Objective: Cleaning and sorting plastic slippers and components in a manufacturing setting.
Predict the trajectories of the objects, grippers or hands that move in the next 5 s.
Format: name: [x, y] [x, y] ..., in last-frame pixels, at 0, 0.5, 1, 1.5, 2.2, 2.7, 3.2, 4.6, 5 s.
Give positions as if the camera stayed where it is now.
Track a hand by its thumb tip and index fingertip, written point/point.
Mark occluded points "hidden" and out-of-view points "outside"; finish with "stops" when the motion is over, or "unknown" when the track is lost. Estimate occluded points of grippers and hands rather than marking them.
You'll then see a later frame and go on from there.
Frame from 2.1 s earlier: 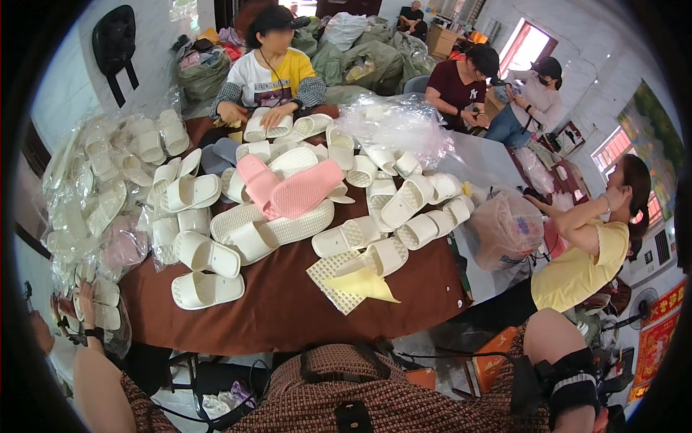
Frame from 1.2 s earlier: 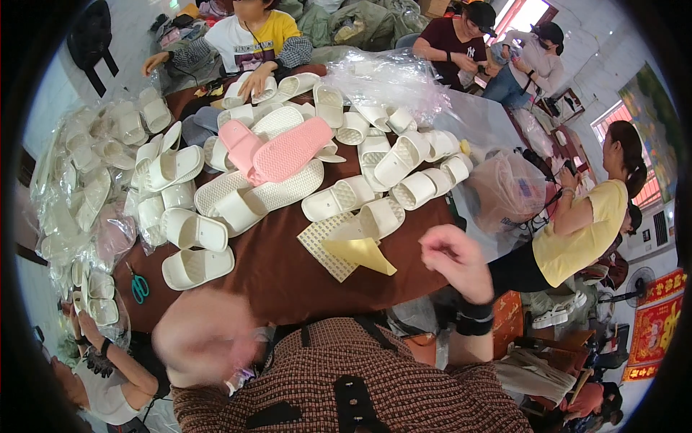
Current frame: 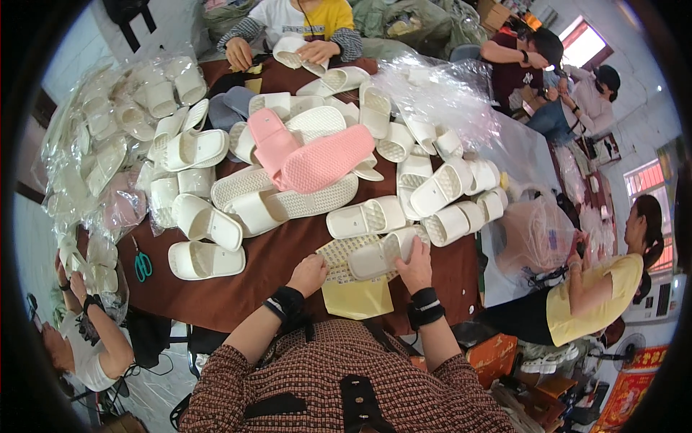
pink slipper: [329, 158] [332, 159] [289, 96] [312, 224] [305, 309] [293, 298] [275, 286] [268, 277] [268, 277]
pink slipper: [271, 141] [271, 141] [288, 162] [315, 296] [331, 265] [320, 269] [313, 274] [299, 265] [299, 265]
left hand: [325, 268]/[321, 266] [321, 198]/[318, 154] [259, 130]/[275, 126] [241, 222]/[266, 246] [261, 291]/[257, 305] [257, 291]/[263, 282] [254, 251]/[253, 241] [291, 297]/[294, 286] [252, 263]/[263, 264]
right hand: [398, 259]/[418, 237] [397, 260]/[410, 242] [392, 260]/[401, 242] [390, 221]/[407, 180] [368, 267]/[364, 264] [358, 272]/[351, 272] [341, 290]/[345, 289] [324, 283]/[322, 276] [319, 242]/[316, 241]

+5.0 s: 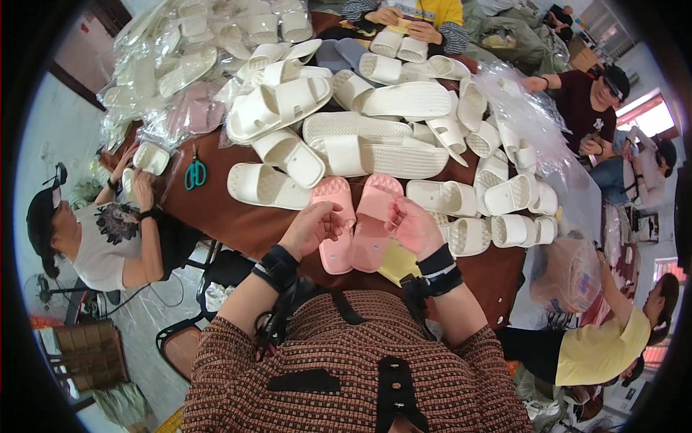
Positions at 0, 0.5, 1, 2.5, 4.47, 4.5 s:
left hand: [326, 201]/[336, 206] [274, 221]/[275, 222] [311, 247]/[314, 252] [346, 132]/[352, 131] [420, 248]/[426, 246] [422, 247]/[428, 243]
right hand: [401, 202]/[397, 200] [343, 246]/[337, 243] [281, 301]/[271, 300] [340, 221]/[343, 212] [426, 166]/[424, 168] [427, 164]/[426, 166]

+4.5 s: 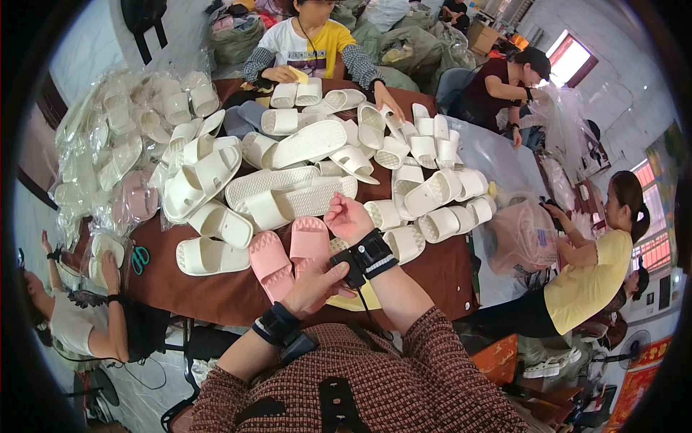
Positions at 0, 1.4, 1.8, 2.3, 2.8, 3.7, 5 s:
left hand: [346, 265]/[355, 260] [354, 284]/[344, 263] [383, 307]/[383, 296] [387, 304]/[387, 296] [374, 301]/[375, 288] [383, 293]/[390, 285] [377, 290]/[378, 287]
right hand: [338, 193]/[337, 195] [377, 173]/[377, 170] [438, 168]/[423, 158] [363, 195]/[363, 175] [406, 173]/[402, 166] [426, 164]/[414, 152] [416, 164]/[404, 153]

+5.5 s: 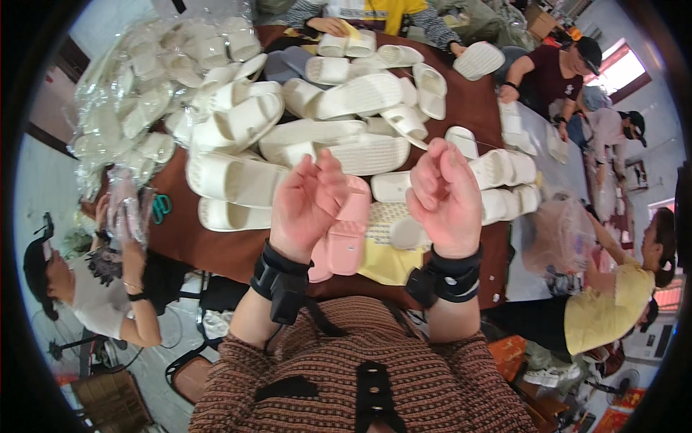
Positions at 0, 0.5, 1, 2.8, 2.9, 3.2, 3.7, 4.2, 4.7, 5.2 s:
left hand: [309, 159]/[326, 157] [169, 162]/[168, 153] [291, 215]/[295, 213] [327, 277]/[340, 262] [326, 278]/[339, 263] [328, 275]/[341, 260] [331, 272]/[342, 259] [334, 274]/[344, 252] stops
right hand: [457, 151]/[437, 148] [413, 160]/[408, 156] [403, 197]/[399, 197] [348, 246]/[349, 232] [348, 247]/[348, 234] [348, 243]/[349, 229] [354, 251]/[358, 247] [349, 242]/[355, 239] [342, 241]/[347, 238] [351, 243]/[350, 233]

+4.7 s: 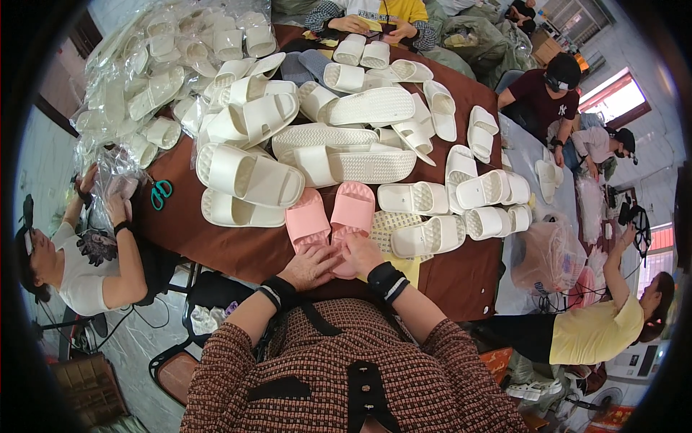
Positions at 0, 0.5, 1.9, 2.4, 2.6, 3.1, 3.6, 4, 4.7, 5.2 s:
pink slipper: [308, 224] [308, 224] [313, 233] [326, 240] [341, 229] [393, 216] [512, 166] stops
pink slipper: [351, 221] [351, 221] [351, 231] [389, 235] [395, 240] [431, 239] [528, 185] stops
nested pair of white slippers: [251, 176] [251, 176] [251, 176] [251, 176] [251, 176] [251, 176] [251, 176] [252, 180] [313, 198] [337, 218]
left hand: [330, 276]/[340, 257] [332, 276]/[345, 255] [305, 244]/[300, 243] [313, 253]/[318, 246] [335, 249]/[337, 240] [355, 255]/[356, 251] [253, 210]/[253, 212] [252, 197]/[254, 196] [305, 214]/[312, 207] [253, 213]/[258, 214]
right hand: [342, 246]/[347, 243] [351, 248]/[351, 238] [364, 225]/[372, 215] [385, 238]/[383, 225] [397, 237]/[383, 222] [437, 227]/[418, 222] [488, 212]/[478, 204] [394, 244]/[387, 243] [369, 235]/[360, 229] [402, 238]/[391, 236]

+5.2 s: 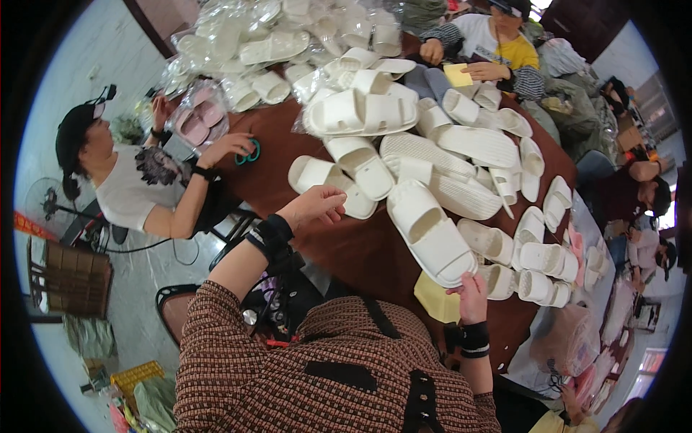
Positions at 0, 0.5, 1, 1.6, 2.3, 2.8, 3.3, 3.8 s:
nested pair of white slippers: [431, 233] [416, 238] [413, 235] [402, 238] [400, 242] [393, 244] [381, 246] [381, 246]
left hand: [344, 197]/[345, 199] [293, 248]/[290, 242] [279, 315]/[282, 314] [288, 332]/[297, 328] [271, 332]/[286, 321] [274, 331]/[287, 324] [273, 328]/[281, 327] [281, 320]/[290, 312]
right hand: [467, 272]/[458, 267] [462, 273]/[453, 268] [463, 272]/[456, 268] [462, 275]/[453, 271] [463, 276]/[456, 273] [462, 277]/[455, 275] [457, 288]/[454, 296] [369, 271]/[364, 271]

